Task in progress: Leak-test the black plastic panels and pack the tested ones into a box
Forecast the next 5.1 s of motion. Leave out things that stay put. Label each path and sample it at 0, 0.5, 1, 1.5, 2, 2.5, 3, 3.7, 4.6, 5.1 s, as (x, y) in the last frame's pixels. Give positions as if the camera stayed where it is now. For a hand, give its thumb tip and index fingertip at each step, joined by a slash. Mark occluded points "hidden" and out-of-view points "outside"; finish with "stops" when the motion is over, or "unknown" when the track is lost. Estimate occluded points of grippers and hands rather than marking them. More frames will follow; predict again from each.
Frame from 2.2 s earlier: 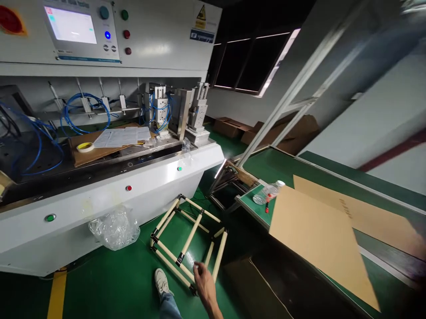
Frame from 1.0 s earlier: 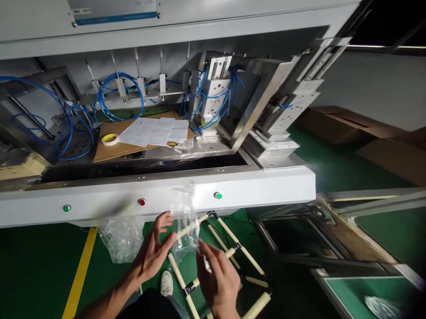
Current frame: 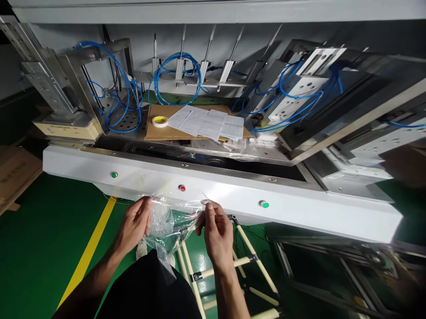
small clear plastic bag: (172, 223) (163, 212) (156, 212) (148, 221) (155, 214) (157, 226) (156, 227) (153, 216) (146, 209) (147, 208)
left hand: (151, 198)/(158, 202) (141, 193)/(149, 191) (145, 195)/(142, 182) (136, 190)/(134, 193) (127, 188)/(124, 194) (133, 215)/(133, 201) (121, 194)/(123, 199) (105, 189)/(109, 194) (96, 178)/(100, 180) (97, 176)/(102, 180)
right hand: (209, 201)/(200, 201) (170, 210)/(164, 218) (173, 210)/(166, 216) (173, 220)/(174, 230) (194, 214)/(192, 215) (203, 208)/(197, 209) (199, 213)/(197, 206) (205, 205)/(203, 214) (190, 218)/(185, 222) (193, 212)/(187, 215)

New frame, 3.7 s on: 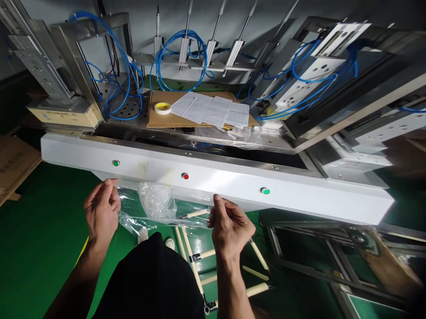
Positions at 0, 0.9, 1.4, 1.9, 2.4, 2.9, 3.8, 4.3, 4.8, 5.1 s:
small clear plastic bag: (165, 202) (156, 195) (157, 194) (160, 191) (166, 191) (165, 160) (150, 151) (150, 151) (157, 152) (154, 150)
left hand: (113, 176)/(116, 181) (103, 165)/(106, 168) (104, 163)/(108, 167) (109, 160)/(114, 165) (116, 161)/(118, 165) (123, 141)/(122, 143) (129, 166)/(134, 167) (124, 176)/(128, 173) (117, 166)/(127, 159) (128, 146)/(131, 142)
right hand: (215, 192)/(211, 200) (198, 204)/(192, 208) (202, 198)/(194, 202) (208, 195)/(204, 208) (208, 197)/(199, 199) (208, 182)/(203, 180) (174, 154)/(179, 163) (165, 150)/(175, 159) (170, 156)/(179, 161) (168, 159)/(175, 163)

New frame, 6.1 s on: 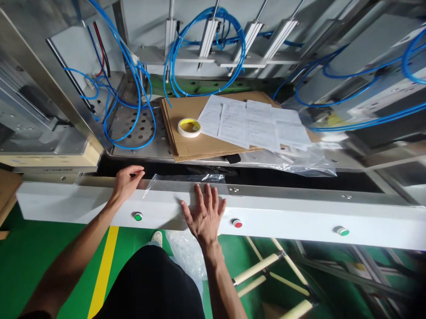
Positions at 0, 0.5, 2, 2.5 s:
left hand: (143, 171)/(145, 171) (145, 184)/(147, 189) (144, 186)/(145, 192) (165, 193)/(164, 177)

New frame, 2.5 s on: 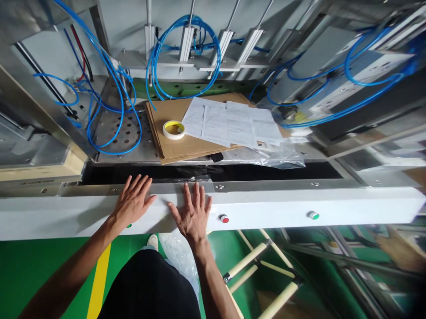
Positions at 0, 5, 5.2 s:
left hand: (154, 195)/(152, 179) (84, 218)/(84, 216) (82, 217)/(83, 217)

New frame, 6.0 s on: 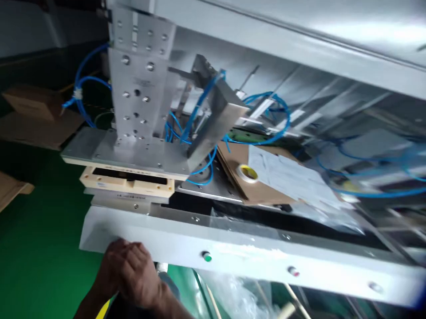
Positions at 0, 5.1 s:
right hand: (118, 266)/(108, 254) (348, 297)/(352, 297)

